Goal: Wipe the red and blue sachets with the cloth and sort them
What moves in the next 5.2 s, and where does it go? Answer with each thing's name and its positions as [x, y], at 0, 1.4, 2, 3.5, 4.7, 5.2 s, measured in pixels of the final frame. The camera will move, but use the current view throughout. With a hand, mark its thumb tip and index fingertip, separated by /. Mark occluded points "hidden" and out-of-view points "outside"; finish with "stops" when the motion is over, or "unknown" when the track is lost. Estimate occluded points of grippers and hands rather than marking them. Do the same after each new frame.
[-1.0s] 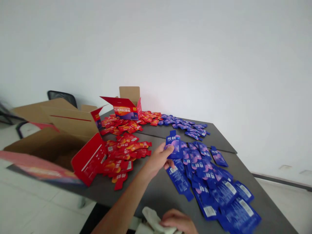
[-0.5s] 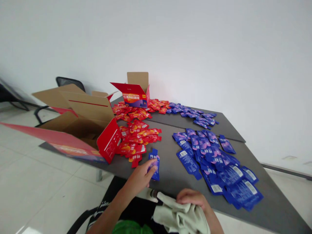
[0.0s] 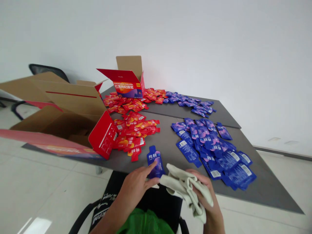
off-white cloth: [188, 189] [163, 151] [161, 149] [158, 165] [159, 158] [155, 172]
blue sachet: [155, 162] [156, 162] [156, 162] [158, 158] [154, 164] [158, 155]
left hand: [159, 180]/[159, 163] [155, 180]/[160, 174] [152, 180]/[159, 174] [152, 180]/[158, 178] [152, 179]/[159, 176] [151, 180]/[157, 180]
right hand: [189, 185]/[184, 177] [166, 152]/[158, 145] [164, 151]/[156, 144] [161, 165]/[151, 157] [162, 159]/[152, 152] [161, 172]/[150, 162]

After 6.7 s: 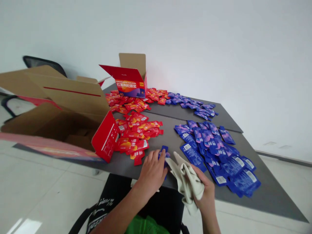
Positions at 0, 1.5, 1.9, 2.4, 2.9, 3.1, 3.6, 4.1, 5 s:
off-white cloth: [187, 181] [192, 190] [194, 173] [171, 148] [169, 161] [172, 147] [171, 156] [169, 165] [176, 151]
blue sachet: [164, 157] [171, 161] [171, 160] [169, 162] [169, 161] [169, 161] [167, 165] [170, 157] [170, 160]
left hand: [165, 165]/[166, 151] [166, 184]/[172, 175] [169, 189]/[174, 182] [167, 186]/[174, 182] [166, 185]/[173, 184] [167, 185]/[173, 181] [167, 186]/[173, 181] [166, 185]/[172, 184] [167, 185]/[173, 181]
right hand: [186, 176]/[186, 165] [194, 187]/[192, 177] [192, 171]/[190, 161] [175, 149]/[166, 142] [171, 165]/[162, 157] [176, 149]/[167, 141] [175, 158]/[165, 149] [173, 168]/[163, 159] [178, 151]/[171, 142]

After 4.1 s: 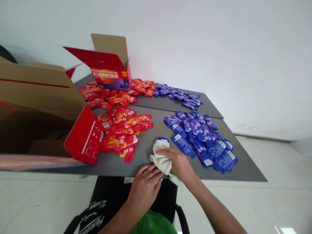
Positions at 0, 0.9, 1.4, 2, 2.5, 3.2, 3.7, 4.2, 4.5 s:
off-white cloth: [162, 157] [167, 142] [164, 140] [162, 146] [162, 163] [184, 176] [185, 180] [187, 183] [186, 183]
blue sachet: [162, 150] [162, 152] [162, 152] [160, 156] [162, 147] [163, 147] [165, 145] [164, 153] [161, 154]
left hand: [160, 177]/[166, 175] [161, 176]/[167, 172] [161, 177]/[167, 171] [161, 177]/[167, 171] [160, 177]/[165, 176] [163, 155]/[164, 143] [165, 150]/[163, 133] [157, 160]/[166, 149] [152, 166]/[157, 156]
right hand: [166, 159]/[156, 152] [170, 142]/[162, 134] [168, 141]/[160, 133] [167, 146]/[158, 138] [165, 163]/[155, 154] [185, 173]/[185, 162] [187, 182]/[186, 169] stops

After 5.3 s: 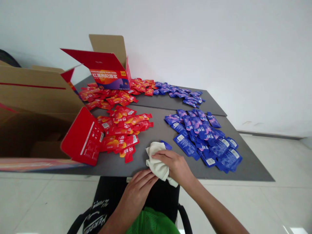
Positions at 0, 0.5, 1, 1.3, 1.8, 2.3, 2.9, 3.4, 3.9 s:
off-white cloth: [158, 161] [157, 164] [161, 154] [164, 149] [160, 158] [155, 167] [181, 161] [187, 167] [186, 173]
blue sachet: [165, 148] [163, 148] [154, 161] [157, 159] [157, 160] [163, 149] [159, 155] [162, 153] [162, 150]
left hand: [151, 183]/[160, 178] [149, 182]/[160, 178] [151, 180]/[160, 178] [151, 180]/[160, 177] [152, 179]/[159, 178] [153, 179]/[159, 180] [154, 167]/[156, 160] [162, 162]/[157, 147] [161, 153]/[159, 155]
right hand: [162, 162]/[152, 156] [163, 161]/[152, 153] [164, 154]/[155, 146] [167, 151]/[159, 143] [163, 161]/[154, 153] [161, 164]/[151, 156] [182, 159]/[181, 149] [188, 166]/[188, 156] [187, 173]/[185, 162]

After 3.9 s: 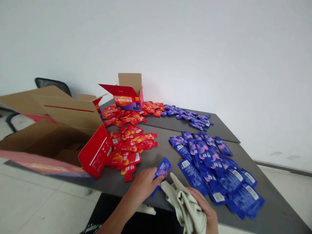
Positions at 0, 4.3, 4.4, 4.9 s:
off-white cloth: [185, 205] hidden [180, 220] [189, 231]
red sachet: [157, 114] hidden [161, 173] [161, 175]

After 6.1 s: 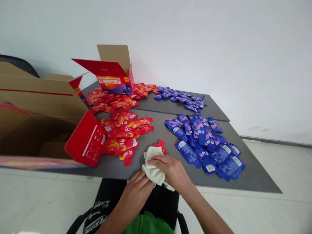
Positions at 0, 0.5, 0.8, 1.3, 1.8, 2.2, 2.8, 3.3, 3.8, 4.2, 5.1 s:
off-white cloth: [155, 166] [157, 157] [159, 149] [158, 155] [157, 159] [154, 169] [155, 170] [156, 170] [159, 159] [162, 143] [159, 167]
red sachet: [159, 150] [149, 163] [154, 161] [153, 164] [152, 161] [157, 151] [157, 150] [158, 149] [155, 154] [156, 157] [156, 151]
right hand: [157, 168]/[148, 162] [159, 158]/[151, 150] [161, 150]/[154, 144] [160, 155]/[152, 149] [160, 160]/[151, 154] [158, 170]/[147, 163] [159, 171]/[148, 164] [161, 169]/[150, 162] [162, 158]/[152, 150] [165, 144]/[157, 137] [163, 170]/[152, 162]

